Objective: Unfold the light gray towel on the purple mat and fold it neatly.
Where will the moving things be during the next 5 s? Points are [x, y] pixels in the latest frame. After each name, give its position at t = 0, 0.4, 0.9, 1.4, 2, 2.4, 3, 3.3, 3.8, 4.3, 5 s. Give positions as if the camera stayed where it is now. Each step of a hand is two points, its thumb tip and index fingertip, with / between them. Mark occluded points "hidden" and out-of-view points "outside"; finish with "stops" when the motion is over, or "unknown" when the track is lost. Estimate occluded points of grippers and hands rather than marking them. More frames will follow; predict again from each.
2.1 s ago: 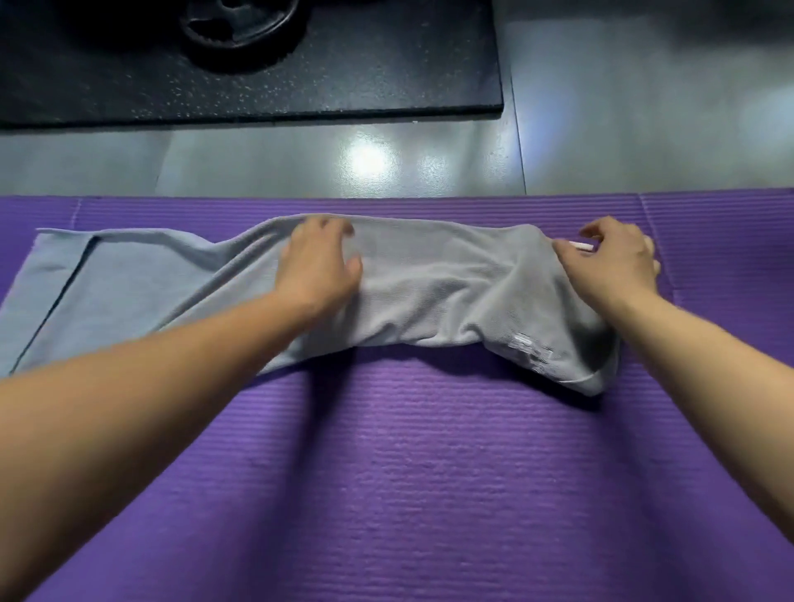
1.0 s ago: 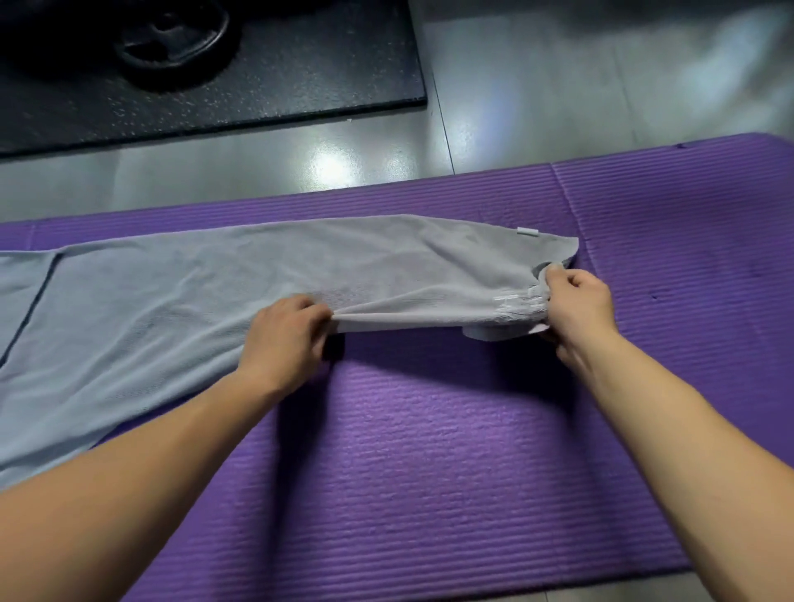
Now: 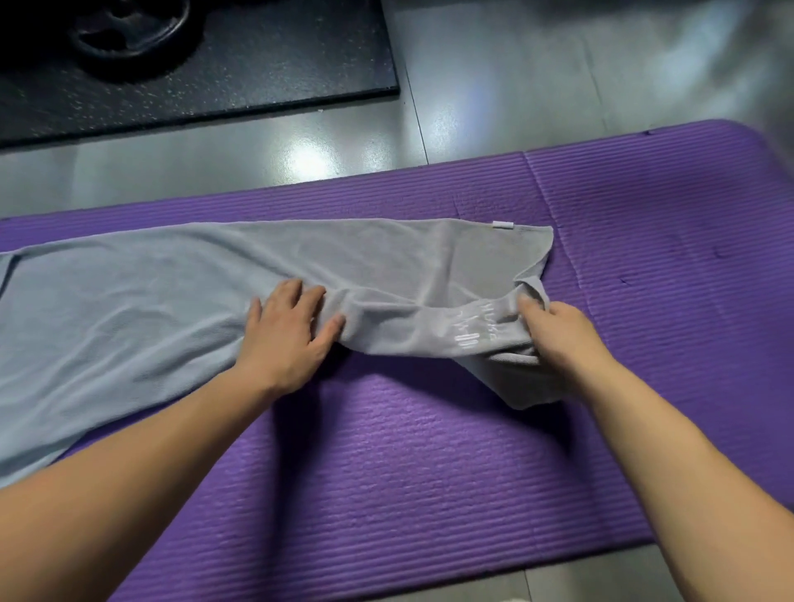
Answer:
light gray towel: [223, 304] [249, 294] [255, 314] [261, 330] [302, 349] [308, 343] [301, 307] [236, 320] [213, 323] [208, 363] [119, 398]
left hand: [338, 315]/[322, 296] [364, 291]/[349, 283] [399, 367]/[385, 331] [408, 348]/[393, 307] [352, 248]/[356, 228] [344, 213]/[352, 210] [169, 370]/[162, 375] [58, 485]/[61, 484] [70, 470]/[84, 464] [38, 550]/[48, 544] outside
right hand: [521, 297]/[521, 325] [562, 335]/[549, 335] [540, 416]/[544, 418] [587, 393]/[607, 420] [536, 227]/[556, 221] [554, 197]/[556, 198] [332, 356]/[334, 360] [245, 472]/[245, 469] [235, 444]/[243, 418] [242, 496]/[254, 493] [22, 336]/[35, 330]

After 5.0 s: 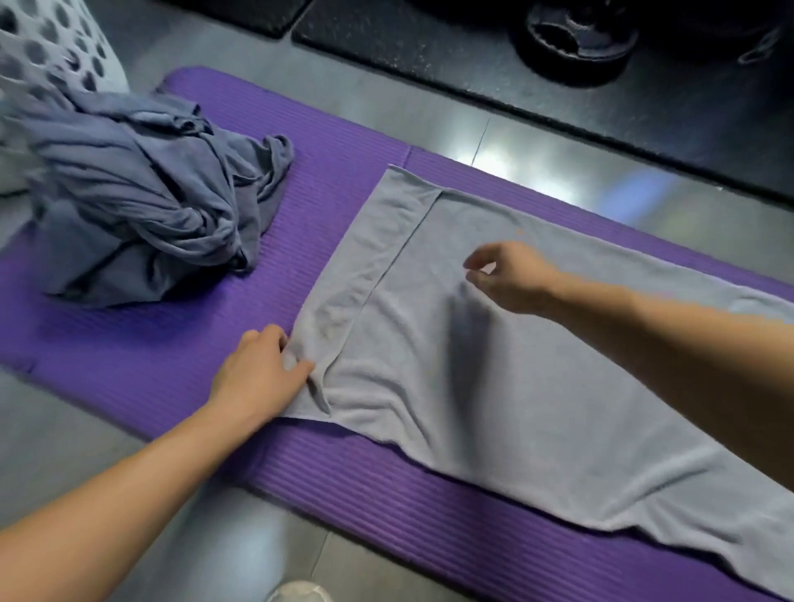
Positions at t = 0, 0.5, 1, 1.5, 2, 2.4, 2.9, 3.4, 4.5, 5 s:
light gray towel: [552, 379] [499, 348] [472, 322] [513, 332] [706, 398] [723, 424] [713, 424] [706, 419] [690, 430] [715, 426]
left hand: [310, 361]/[284, 354] [301, 370]/[297, 385] [238, 355]/[242, 350] [335, 338]/[332, 331] [650, 455]/[657, 443] outside outside outside [644, 241]/[627, 234] [651, 298]/[623, 312]
right hand: [470, 274]/[464, 270] [399, 178]/[405, 183] [375, 154]/[366, 148] [411, 113]/[411, 125] [688, 167]/[696, 162] outside outside outside outside outside

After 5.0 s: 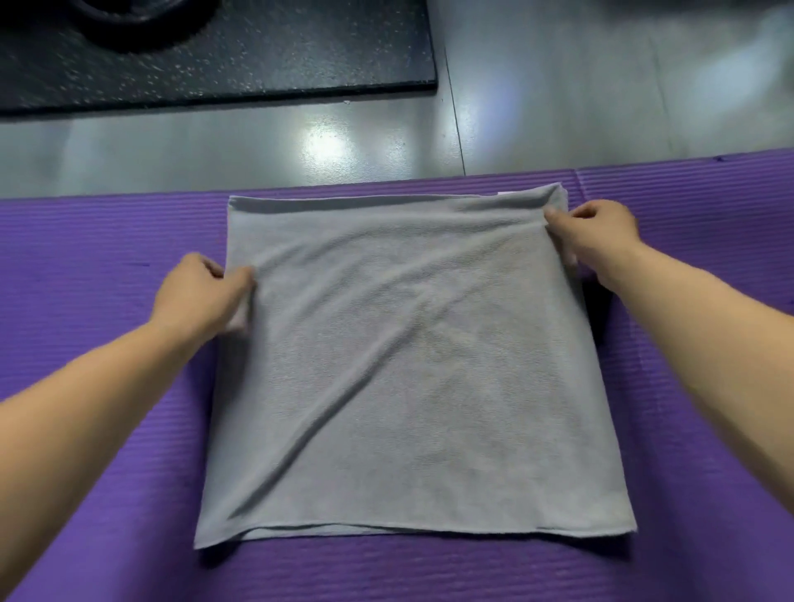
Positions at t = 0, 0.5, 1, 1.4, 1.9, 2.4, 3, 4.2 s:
light gray towel: [407, 360] [408, 359] [406, 358] [407, 365] [410, 385] [426, 395] [359, 363] [388, 356]
left hand: [252, 269]/[226, 298] [252, 367]/[238, 387] [237, 371]/[228, 407] [230, 397]/[210, 424] [237, 465]/[210, 489] [240, 481]/[223, 485] [175, 483]/[173, 483] [438, 538]/[430, 532]
right hand: [546, 206]/[559, 228] [566, 334]/[591, 354] [567, 359]/[587, 381] [584, 376]/[601, 412] [597, 450]/[631, 452] [271, 264]/[269, 259] [204, 204]/[216, 193] [453, 172]/[438, 164]

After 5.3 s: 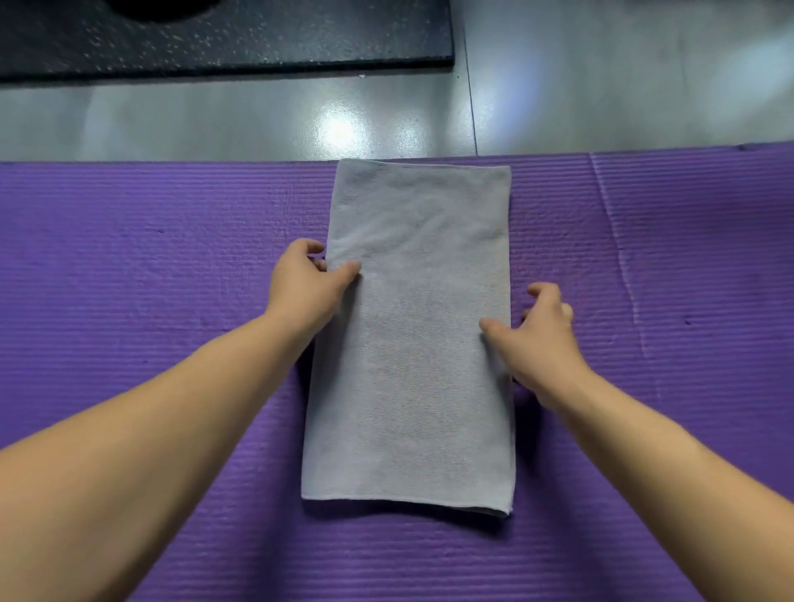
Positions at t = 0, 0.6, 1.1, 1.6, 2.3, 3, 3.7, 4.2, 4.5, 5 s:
light gray towel: [416, 333] [326, 366] [326, 367] [400, 307] [392, 308] [393, 325] stops
left hand: [357, 261]/[327, 247] [218, 331]/[215, 338] [172, 291]/[168, 265] [239, 355]/[234, 361] [235, 348]/[225, 351] [249, 380]/[204, 388] [298, 285]/[277, 242] [341, 360]/[330, 312] [303, 351]/[282, 302] [329, 404]/[323, 389]
right hand: [482, 319]/[526, 290] [418, 381]/[447, 361] [439, 408]/[457, 405] [536, 255]/[568, 245] [544, 374]/[561, 384] [554, 366]/[576, 365] [373, 288]/[375, 239] [386, 351]/[393, 307] [478, 352]/[501, 303] [417, 402]/[431, 398]

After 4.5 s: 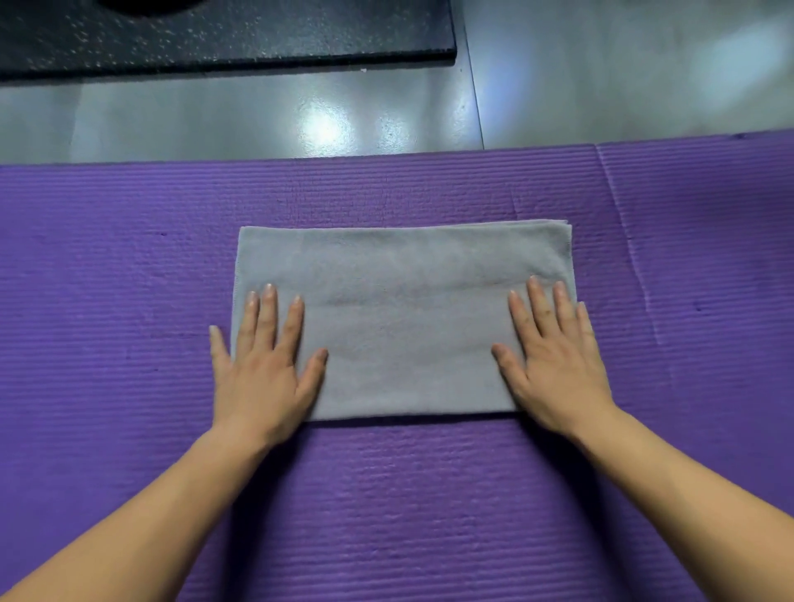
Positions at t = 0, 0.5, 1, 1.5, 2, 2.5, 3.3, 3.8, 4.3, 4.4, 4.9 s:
light gray towel: [407, 320] [407, 320] [412, 318] [410, 298] [416, 266] stops
left hand: [320, 352]/[294, 302] [351, 405]/[343, 389] [347, 410]/[351, 400] [331, 358]/[331, 357] [331, 224]/[326, 226] [348, 219]/[322, 223] [248, 242]/[237, 253] [241, 243]/[219, 234] [393, 279]/[381, 234] [369, 275]/[354, 230] [279, 265]/[237, 245]
right hand: [497, 346]/[515, 296] [440, 399]/[453, 394] [469, 405]/[474, 397] [476, 358]/[486, 362] [454, 227]/[461, 228] [404, 273]/[411, 241] [408, 270]/[421, 223] [414, 271]/[433, 222] [492, 255]/[504, 212] [496, 254]/[507, 212] [441, 263]/[448, 233]

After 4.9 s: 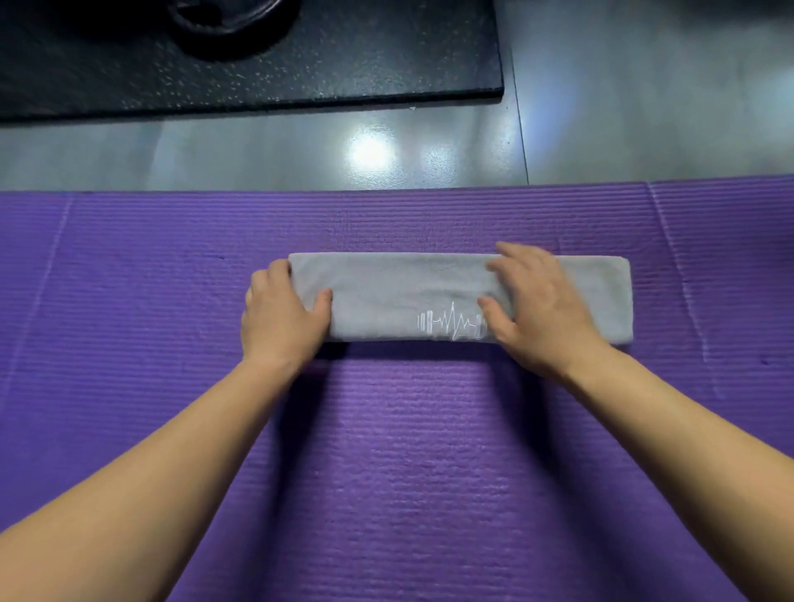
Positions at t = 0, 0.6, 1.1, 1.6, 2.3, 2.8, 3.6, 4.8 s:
light gray towel: [459, 298] [460, 298] [478, 293] [521, 297] [519, 297] [506, 305] [548, 325] [483, 344]
left hand: [324, 292]/[286, 272] [323, 295]/[299, 318] [352, 278]/[343, 244] [515, 295]/[497, 260] [447, 277]/[429, 302] [434, 279]/[434, 304] [537, 304]/[493, 305] [470, 315]/[443, 310]
right hand: [482, 300]/[490, 269] [381, 334]/[377, 276] [398, 289]/[401, 249] [498, 311]/[503, 267] [492, 310]/[491, 273] [472, 302]/[461, 307] [581, 285]/[590, 287] [501, 323]/[501, 293]

